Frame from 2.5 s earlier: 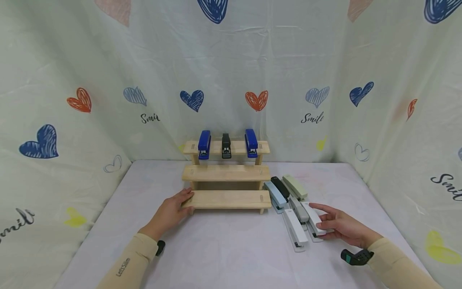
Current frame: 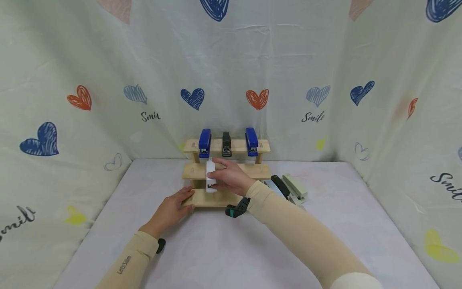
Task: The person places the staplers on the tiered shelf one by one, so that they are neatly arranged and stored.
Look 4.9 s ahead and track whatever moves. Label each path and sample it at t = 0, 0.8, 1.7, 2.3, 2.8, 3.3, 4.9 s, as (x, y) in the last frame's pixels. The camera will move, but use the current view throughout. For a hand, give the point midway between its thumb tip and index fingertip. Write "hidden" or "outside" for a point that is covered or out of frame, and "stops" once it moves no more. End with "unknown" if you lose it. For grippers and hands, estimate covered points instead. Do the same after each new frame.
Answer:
right hand: (206, 168) (202, 168) (200, 168) (201, 168) (242, 176) (299, 181) (296, 187)

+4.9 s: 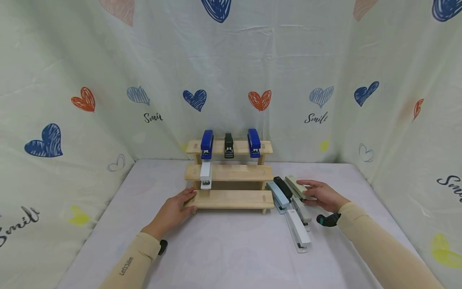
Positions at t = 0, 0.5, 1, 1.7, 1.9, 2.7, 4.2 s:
pale green stapler: (297, 188) (297, 188) (297, 188) (298, 188) (300, 189) (308, 185) (250, 180)
right hand: (299, 189) (300, 189) (300, 189) (301, 188) (303, 189) (312, 184) (251, 178)

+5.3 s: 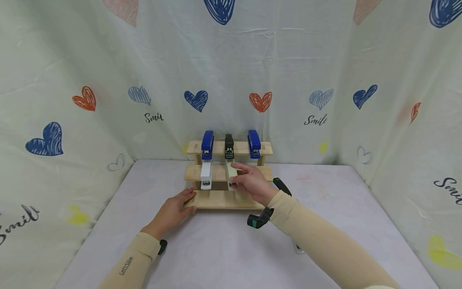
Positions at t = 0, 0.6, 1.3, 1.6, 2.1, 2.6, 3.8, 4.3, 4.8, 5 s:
right hand: (228, 173) (225, 172) (225, 171) (225, 171) (240, 169) (283, 178) (299, 211) stops

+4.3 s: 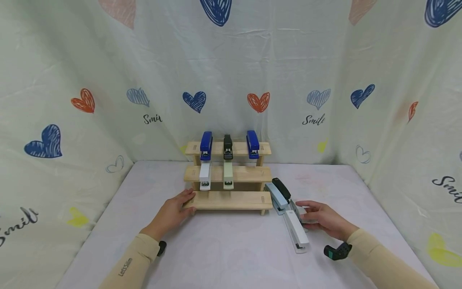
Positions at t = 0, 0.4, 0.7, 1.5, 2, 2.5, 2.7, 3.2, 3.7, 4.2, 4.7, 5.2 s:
gray stapler: (298, 212) (298, 212) (299, 212) (299, 213) (301, 213) (305, 209) (304, 198) (281, 184) (261, 180) (255, 176) stops
right hand: (297, 212) (297, 212) (298, 213) (299, 213) (303, 211) (308, 206) (308, 196) (284, 182) (261, 177) (253, 170) stops

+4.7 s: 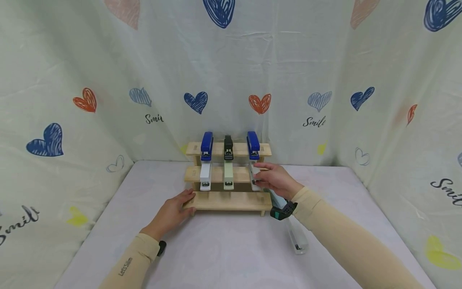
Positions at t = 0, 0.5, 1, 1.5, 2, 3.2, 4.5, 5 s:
white stapler: (297, 234) (297, 234) (297, 234) (297, 234) (297, 234) (296, 232) (297, 228) (278, 222)
right hand: (252, 171) (252, 169) (254, 170) (277, 183) (301, 207) (294, 228) (296, 221) (277, 216)

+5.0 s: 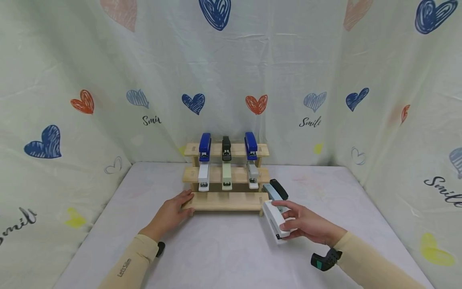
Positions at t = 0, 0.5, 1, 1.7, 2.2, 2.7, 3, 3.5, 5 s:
white stapler: (276, 221) (246, 217) (221, 214) (211, 209) (208, 209) (204, 208) (204, 208) stops
right hand: (275, 215) (244, 213) (218, 210) (207, 203) (204, 203) stops

